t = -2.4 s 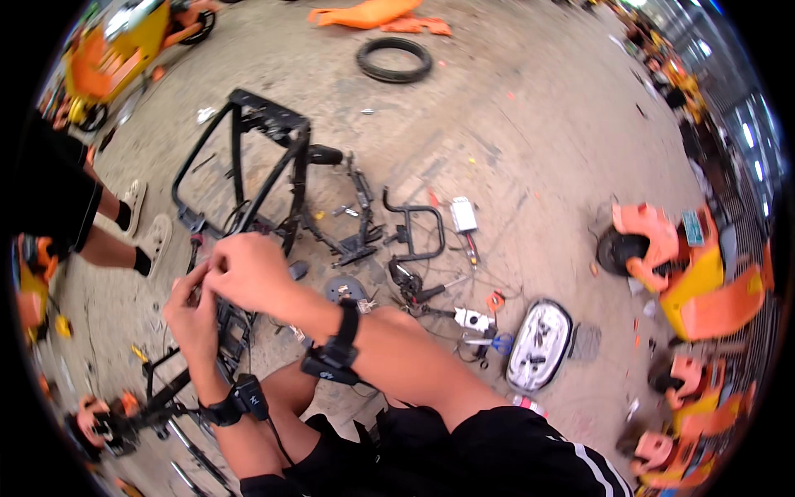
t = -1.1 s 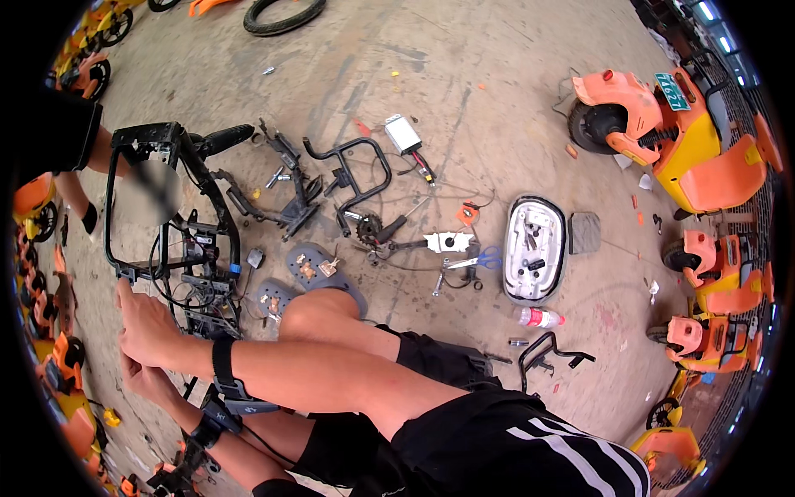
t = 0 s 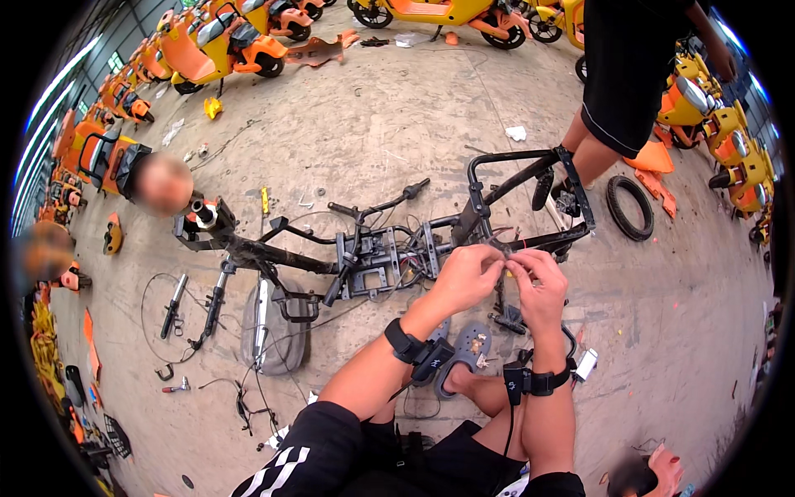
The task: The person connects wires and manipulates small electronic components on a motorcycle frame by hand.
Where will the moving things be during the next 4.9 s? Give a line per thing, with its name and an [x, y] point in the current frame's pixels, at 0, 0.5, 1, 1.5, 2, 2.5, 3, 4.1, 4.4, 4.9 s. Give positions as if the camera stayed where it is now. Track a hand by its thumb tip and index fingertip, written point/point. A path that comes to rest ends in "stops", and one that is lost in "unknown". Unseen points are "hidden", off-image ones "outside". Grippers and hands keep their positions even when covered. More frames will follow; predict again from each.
thin red and black wire: [511, 246] [506, 245] [506, 246] [499, 253] [499, 259] [489, 263] [489, 261] [488, 261] [492, 259] [490, 250]
left hand: [500, 263]/[499, 259] [494, 264]/[495, 262] [494, 266]/[494, 262] [480, 272]/[486, 275] [495, 263]/[495, 266] [483, 264]/[485, 269] [485, 265]/[487, 270] [483, 267]/[484, 270] [484, 262]/[485, 268] [485, 260]/[486, 259]
right hand: [513, 264]/[516, 255] [506, 267]/[504, 261] [509, 266]/[508, 260] [505, 268]/[502, 262] [504, 273]/[503, 259] [499, 266]/[496, 261] [493, 267]/[493, 261] [499, 271]/[497, 264] [501, 270]/[499, 265] [502, 262]/[501, 258]

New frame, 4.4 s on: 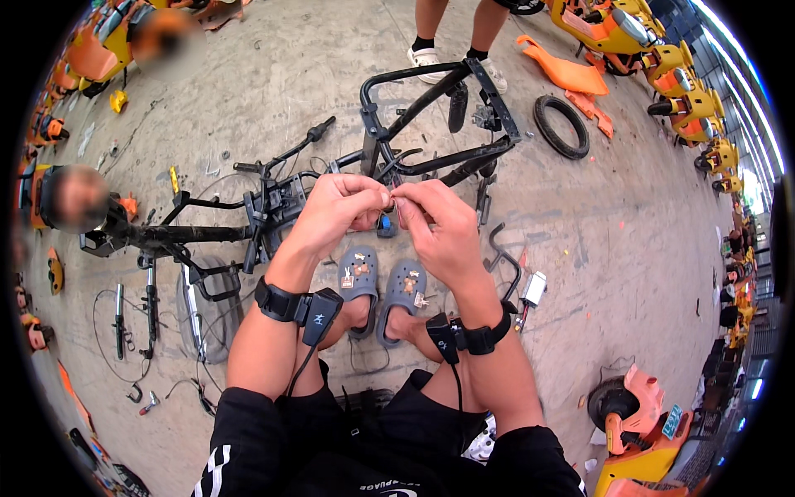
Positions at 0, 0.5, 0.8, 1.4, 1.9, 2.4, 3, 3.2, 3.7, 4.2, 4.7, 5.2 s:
thin red and black wire: [393, 189] [388, 179] [389, 175] hidden hidden hidden [397, 174] [412, 172] [410, 176] [406, 177] stops
left hand: [384, 194]/[387, 200] [386, 192]/[387, 190] [380, 202]/[381, 196] [372, 206]/[371, 205] [377, 225]/[369, 219] [375, 218]/[366, 221] [372, 189]/[378, 195] [384, 193]/[391, 199] [384, 197]/[393, 200] [385, 183]/[390, 189] [380, 198]/[384, 191] [371, 193]/[368, 183]
right hand: [405, 201]/[400, 194] [405, 191]/[403, 186] [396, 196]/[394, 188] [392, 197]/[390, 186] [387, 207]/[381, 198] [390, 199]/[390, 191] [389, 201]/[394, 186] [399, 187]/[395, 189] [400, 189]/[396, 193] [404, 190]/[399, 190] [424, 183]/[405, 192] [437, 178]/[412, 184]

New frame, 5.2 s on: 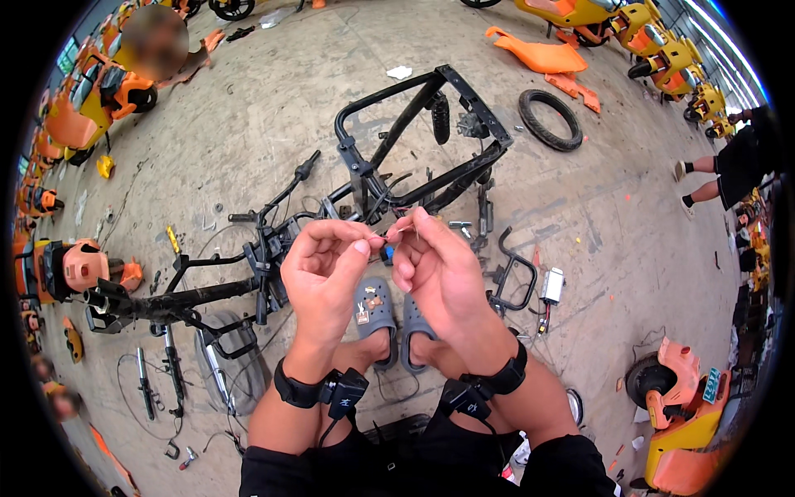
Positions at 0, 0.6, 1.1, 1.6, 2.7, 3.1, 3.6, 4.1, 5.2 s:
thin red and black wire: [395, 224] [398, 217] [401, 218] [404, 223] [415, 221] [412, 228] [397, 249] [401, 225] [404, 223]
left hand: [360, 243]/[355, 233] [377, 247]/[373, 231] [367, 242]/[353, 209] [383, 251]/[378, 222] [396, 251]/[398, 235] [396, 253]/[399, 242] [391, 255]/[393, 245] [375, 250]/[381, 240] [378, 245]/[386, 240]
right hand: [428, 212]/[402, 223] [404, 221]/[387, 236] [423, 217]/[404, 229] [424, 214]/[406, 230] [428, 210]/[411, 223] [433, 208]/[413, 218] [413, 253]/[388, 230] [408, 249]/[407, 239] [402, 248]/[403, 239]

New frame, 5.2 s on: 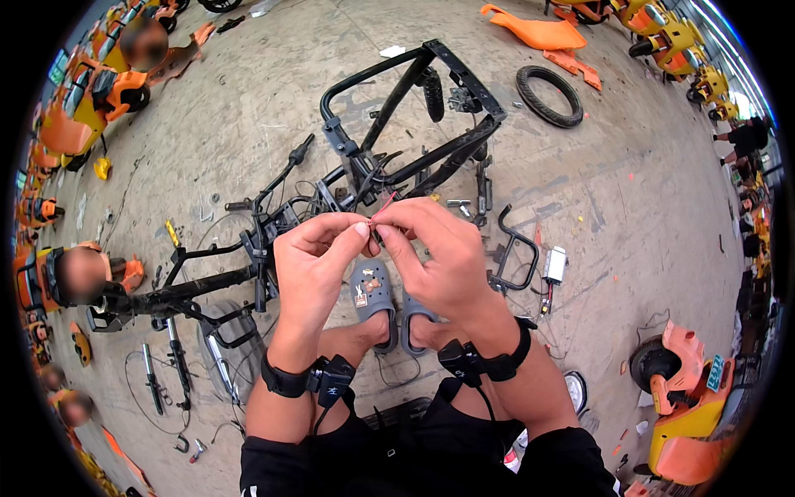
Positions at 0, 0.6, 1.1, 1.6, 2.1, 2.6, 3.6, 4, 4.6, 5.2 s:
thin red and black wire: [388, 203] [387, 200] [389, 199] [396, 207] [400, 209] [373, 222] [346, 225] [327, 228] [339, 212] hidden
left hand: [361, 226]/[369, 221] [365, 231]/[368, 220] [367, 234]/[369, 223] [367, 250]/[377, 241] [382, 256]/[386, 239] [360, 237]/[360, 223] [328, 226]/[327, 224] [307, 236]/[311, 233] [321, 226]/[326, 220] [302, 215]/[305, 206]
right hand: [386, 229]/[386, 219] [391, 226]/[400, 217] [391, 230]/[393, 224] [393, 245]/[405, 248] [402, 247]/[406, 238] [395, 230]/[404, 221] [480, 397]/[479, 396] [466, 378]/[466, 380] [477, 382]/[476, 382] [500, 426]/[498, 426]

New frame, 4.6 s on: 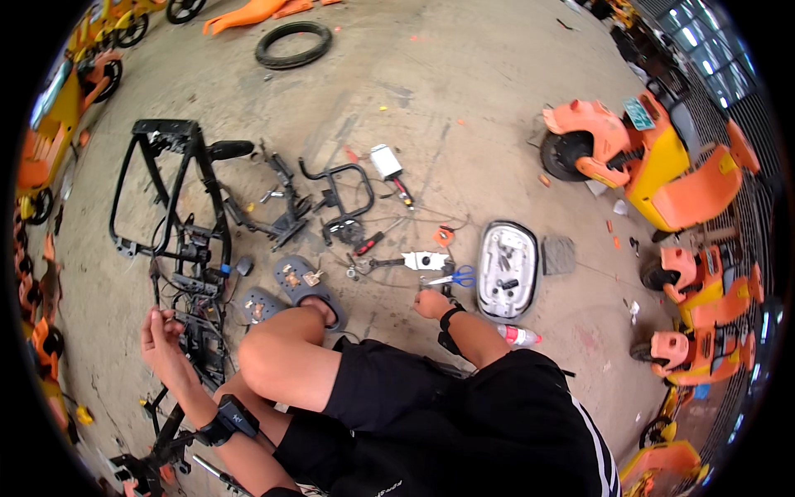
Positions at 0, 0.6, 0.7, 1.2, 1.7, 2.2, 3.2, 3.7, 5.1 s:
thin red and black wire: [157, 293] hidden hidden hidden hidden hidden hidden hidden [183, 321]
small metal pin tool: hidden hidden hidden hidden hidden hidden [498, 265] [478, 292] hidden
left hand: [153, 312]/[157, 305] [145, 315]/[146, 308] [143, 320]/[144, 312] [126, 365]/[128, 358] [126, 363]/[125, 349] [130, 366]/[129, 353] [128, 362]/[128, 349] [140, 341]/[139, 327] [181, 333]/[184, 329]
right hand: [416, 305]/[418, 304] [478, 318]/[478, 319] [487, 302]/[487, 305] [493, 263]/[496, 258] [487, 293]/[487, 289] [491, 285]/[494, 283] [498, 269]/[501, 269] [486, 282]/[482, 279] outside

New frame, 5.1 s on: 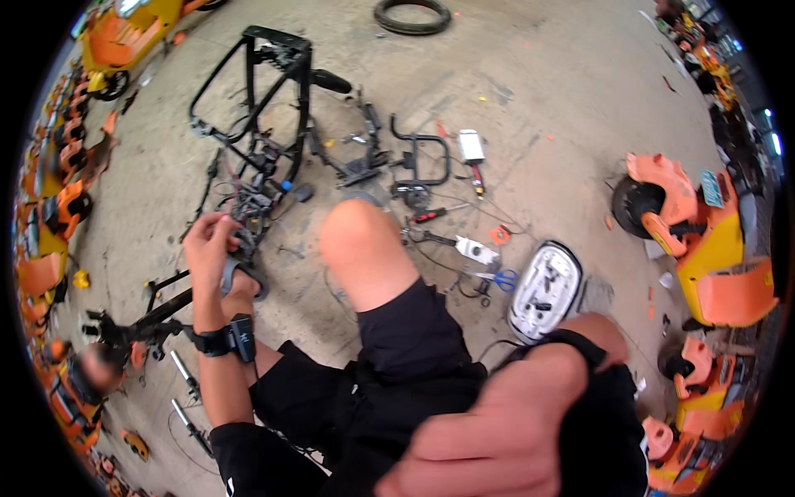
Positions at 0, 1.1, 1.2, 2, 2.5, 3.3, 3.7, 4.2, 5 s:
thin red and black wire: [232, 205] [207, 180] stops
left hand: [225, 215]/[229, 213] [208, 210]/[214, 203] [207, 211]/[213, 203] [207, 210]/[214, 202] [211, 211]/[212, 202] [210, 213]/[203, 201] [209, 206]/[207, 198] [213, 212]/[200, 203] [211, 213]/[209, 203]
right hand: outside [224, 215]/[222, 203] [225, 213]/[223, 202] [224, 213]/[219, 199] [225, 199]/[208, 188] [221, 206]/[213, 196] [228, 205]/[221, 195] [224, 201]/[217, 190] [221, 203]/[208, 196]

